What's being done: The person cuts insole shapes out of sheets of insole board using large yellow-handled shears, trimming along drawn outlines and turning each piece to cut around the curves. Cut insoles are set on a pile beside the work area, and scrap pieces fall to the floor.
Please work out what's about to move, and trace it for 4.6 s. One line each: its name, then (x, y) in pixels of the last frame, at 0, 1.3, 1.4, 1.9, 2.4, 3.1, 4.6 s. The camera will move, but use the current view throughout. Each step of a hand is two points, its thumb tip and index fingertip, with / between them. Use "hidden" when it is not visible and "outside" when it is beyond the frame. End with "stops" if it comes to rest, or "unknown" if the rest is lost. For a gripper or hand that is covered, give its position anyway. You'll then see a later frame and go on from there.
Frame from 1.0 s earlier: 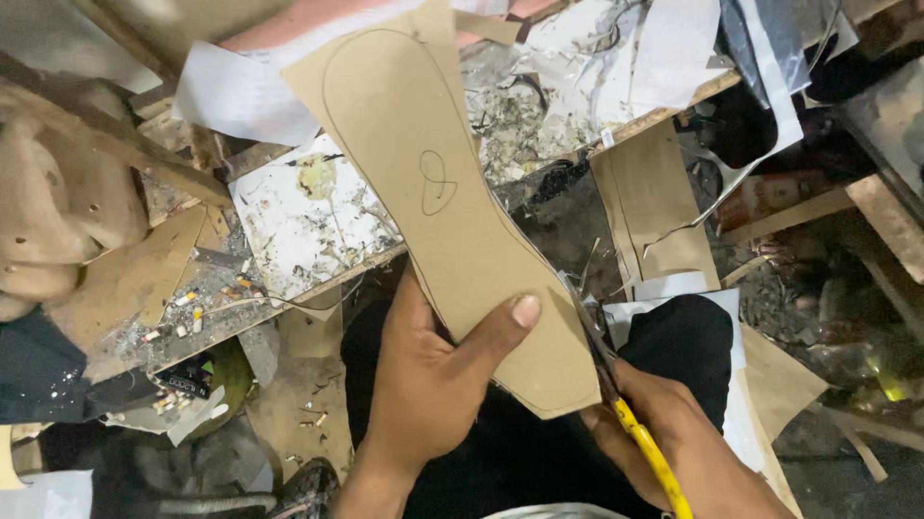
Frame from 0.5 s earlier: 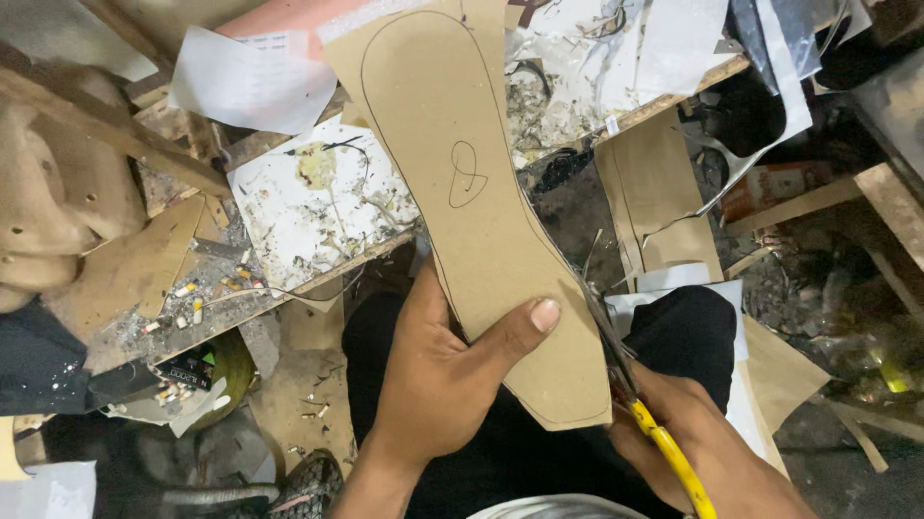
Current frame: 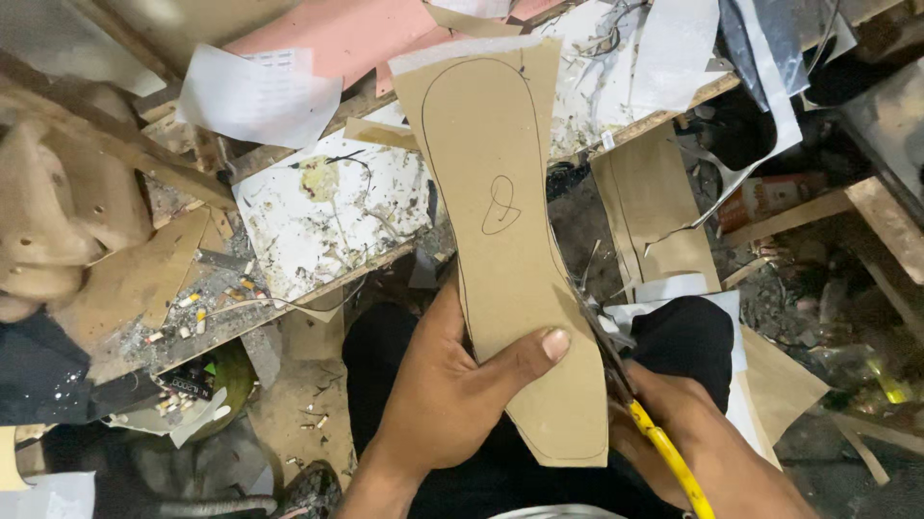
tan insole board with drawn outline: (508, 252) (574, 331) (575, 335) (589, 378) (584, 382) (578, 417) (446, 440)
large yellow-handled shears: (625, 389) (628, 341) (623, 338) (615, 339) (610, 337) (620, 381) (654, 381)
left hand: (556, 338)/(543, 280) (566, 331)/(564, 304) (569, 331)/(564, 300) (562, 324)/(560, 301) (554, 316)/(551, 291) (563, 318)/(567, 301) (542, 352)/(556, 339)
right hand: (609, 432)/(590, 393) (600, 399)/(578, 372) (601, 389)/(588, 377) (591, 393)/(571, 355) (597, 401)/(581, 356) (590, 394)/(572, 340) (648, 414)/(663, 406)

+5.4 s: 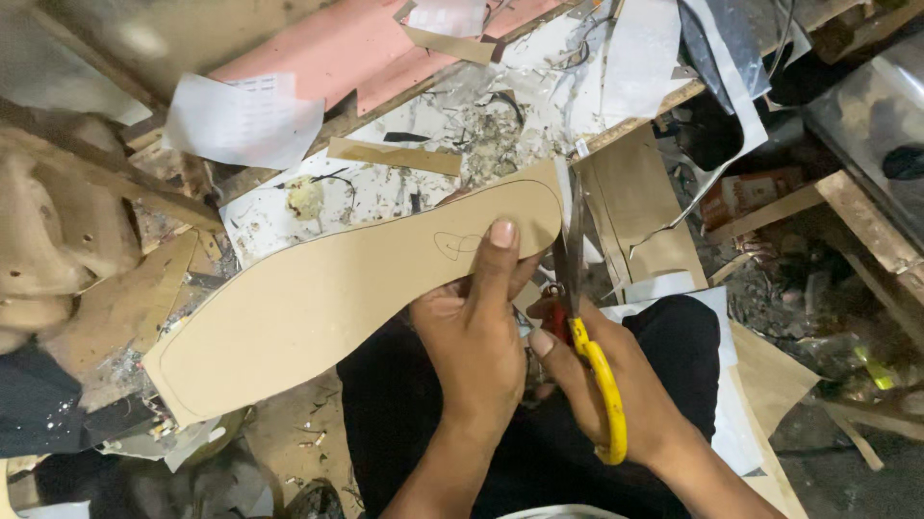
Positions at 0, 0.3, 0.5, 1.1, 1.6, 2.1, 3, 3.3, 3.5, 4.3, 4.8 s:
tan insole board with drawn outline: (354, 288) (349, 314) (320, 314) (338, 324) (324, 293) (287, 262) (281, 161) (312, 125) (344, 120) (410, 178) (447, 213)
large yellow-handled shears: (577, 320) (589, 322) (591, 334) (605, 337) (618, 351) (620, 350) (636, 367) (641, 375) (641, 374) (622, 376) (628, 378)
left hand: (501, 233)/(481, 200) (521, 247)/(508, 218) (503, 233)/(494, 204) (535, 264)/(530, 235) (541, 269)/(549, 256) (532, 281)/(539, 269) (530, 291)/(539, 291) (525, 299)/(530, 291) (521, 305)/(533, 292) (517, 278)/(506, 245) (543, 298)/(542, 284)
right hand: (536, 338)/(529, 330) (544, 339)/(536, 326) (554, 362)/(525, 359) (563, 353)/(549, 333) (571, 355)/(564, 358) (572, 362)/(563, 354) (596, 388)/(597, 380) (608, 403)/(602, 391) (610, 402)/(617, 397) (593, 398)/(582, 380) (602, 409)/(581, 367)

